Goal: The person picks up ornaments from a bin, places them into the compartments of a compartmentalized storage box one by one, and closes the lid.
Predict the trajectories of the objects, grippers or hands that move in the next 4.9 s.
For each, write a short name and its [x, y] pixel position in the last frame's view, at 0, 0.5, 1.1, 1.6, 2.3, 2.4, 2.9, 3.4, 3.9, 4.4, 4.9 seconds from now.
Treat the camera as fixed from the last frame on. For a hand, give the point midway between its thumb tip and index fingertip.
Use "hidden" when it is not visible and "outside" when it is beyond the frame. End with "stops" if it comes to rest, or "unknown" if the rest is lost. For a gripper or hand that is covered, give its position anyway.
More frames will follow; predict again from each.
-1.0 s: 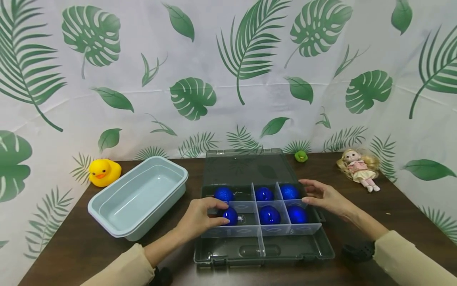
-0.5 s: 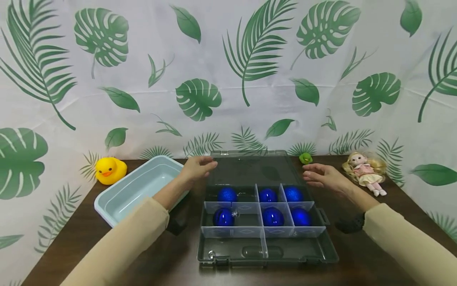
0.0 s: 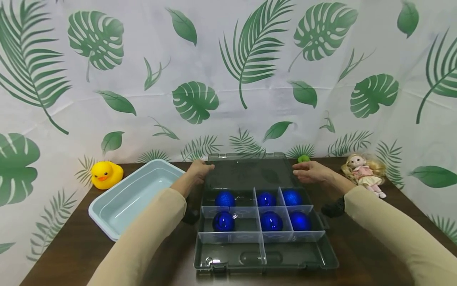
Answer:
translucent gray compartment box with hinged lid: [258, 211] [259, 209] [261, 201] [263, 211] [263, 219] [262, 218] stops
left hand: [212, 165] [211, 165] [207, 155] [200, 179] [208, 220] stops
right hand: [296, 170] [298, 166] [309, 158] [326, 176] [323, 213] [321, 212] [319, 214] [319, 214] [275, 230] [232, 269] [229, 266]

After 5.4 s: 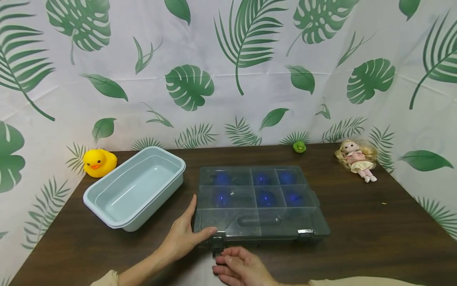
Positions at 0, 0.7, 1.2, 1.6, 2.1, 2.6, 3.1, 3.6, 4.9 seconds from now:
right hand: [224, 254] [216, 245] [215, 245] [214, 246] [263, 260] [308, 248] [307, 240] [305, 239] [304, 233]

